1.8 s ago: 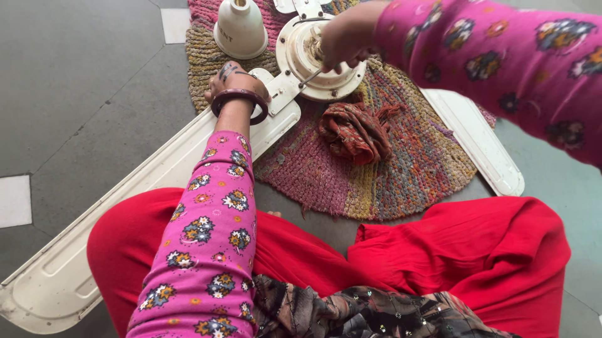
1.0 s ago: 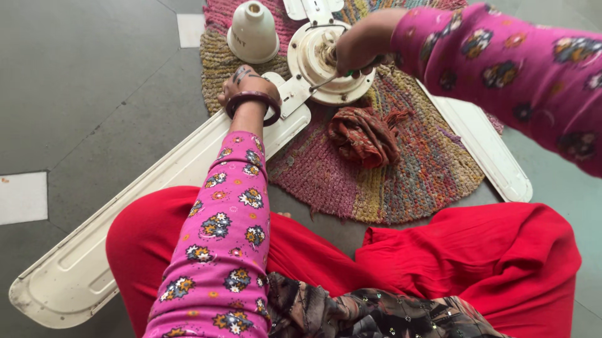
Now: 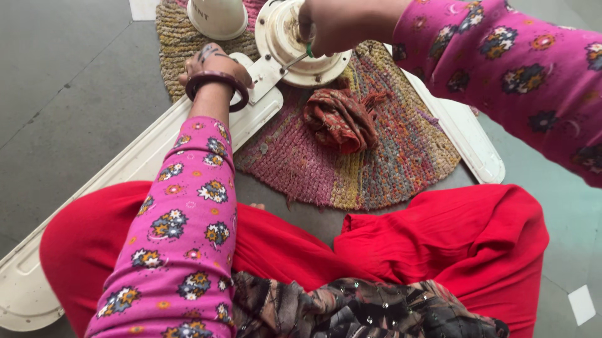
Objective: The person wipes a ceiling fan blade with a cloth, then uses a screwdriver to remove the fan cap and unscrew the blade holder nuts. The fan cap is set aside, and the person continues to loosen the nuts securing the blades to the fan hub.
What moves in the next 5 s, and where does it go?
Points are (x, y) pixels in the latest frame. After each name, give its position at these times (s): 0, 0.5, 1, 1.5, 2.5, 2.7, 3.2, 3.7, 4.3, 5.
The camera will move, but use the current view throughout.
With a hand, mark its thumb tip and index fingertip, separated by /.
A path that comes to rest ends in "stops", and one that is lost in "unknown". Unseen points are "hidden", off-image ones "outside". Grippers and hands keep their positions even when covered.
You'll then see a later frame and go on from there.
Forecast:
right hand: (318, 54)/(309, 43) (318, 52)/(329, 44) (312, 55)/(315, 54) (322, 44)/(310, 37) (318, 39)/(302, 29) (320, 38)/(305, 29) (318, 37)/(307, 32) (315, 42)/(305, 43) (312, 34)/(308, 31) (315, 31)/(311, 27)

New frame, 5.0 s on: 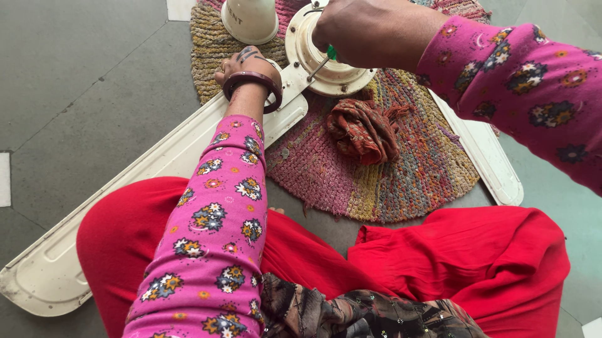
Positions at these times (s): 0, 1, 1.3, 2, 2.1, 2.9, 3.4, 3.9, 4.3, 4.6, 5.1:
green-handled screwdriver: (330, 56) (331, 64) (330, 67) (328, 67) (324, 69) (327, 69) (329, 68) (328, 69) (332, 67) (325, 67) (321, 58)
left hand: (275, 84)/(252, 58) (276, 90)/(252, 62) (278, 95)/(252, 63) (278, 96)/(254, 67) (279, 98)/(255, 68) (277, 94)/(255, 67) (280, 95)/(255, 66) (280, 96)/(255, 66) (280, 92)/(258, 66) (281, 80)/(260, 40) (325, 69)/(315, 50)
right hand: (348, 42)/(344, 37) (332, 67)/(357, 53) (344, 60)/(356, 56) (337, 62)/(352, 60) (335, 56)/(348, 57) (337, 59)/(349, 62) (330, 66)/(358, 59) (339, 58)/(345, 58) (345, 53)/(355, 55) (340, 48)/(346, 54) (328, 65)/(326, 49)

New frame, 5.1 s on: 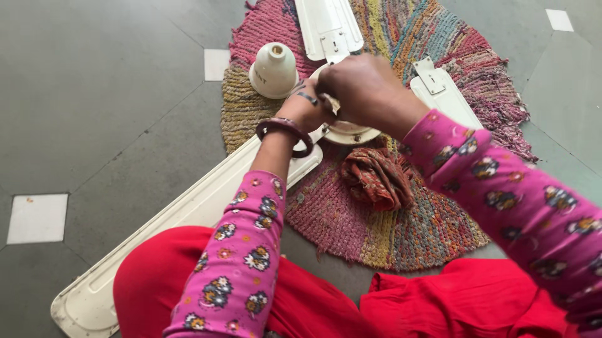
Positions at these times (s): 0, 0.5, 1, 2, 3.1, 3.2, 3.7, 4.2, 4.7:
green-handled screwdriver: (329, 101) (332, 106) (339, 112) (331, 115) (337, 112) (336, 112) (330, 113) (333, 111) (330, 118)
left hand: (334, 110)/(325, 92) (333, 118)/(329, 106) (308, 122)/(301, 98) (302, 142)/(293, 108) (304, 145)/(295, 110) (304, 146)/(294, 110) (304, 141)/(295, 111) stops
right hand: (335, 109)/(333, 95) (330, 104)/(334, 84) (341, 98)/(349, 93) (332, 107)/(343, 105) (334, 102)/(350, 98) (334, 101)/(350, 98) (333, 108)/(340, 99) (332, 109)/(353, 97) (332, 119)/(327, 112)

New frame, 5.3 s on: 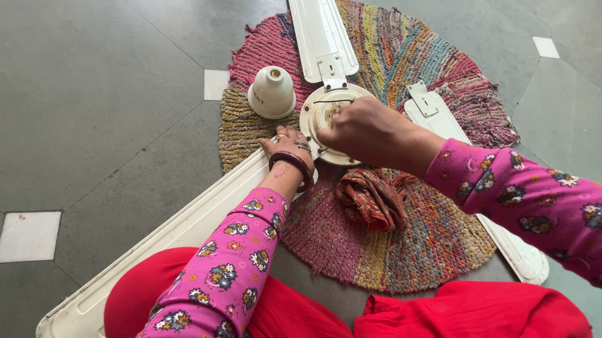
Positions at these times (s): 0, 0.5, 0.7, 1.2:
green-handled screwdriver: (328, 146) (334, 139) (332, 137) (338, 129)
left hand: (310, 172)/(299, 132) (327, 141)/(324, 126) (329, 148)/(325, 135) (329, 139)/(337, 139)
right hand: (339, 136)/(340, 136) (339, 134)/(342, 130) (333, 132)/(332, 120) (335, 103)/(363, 111)

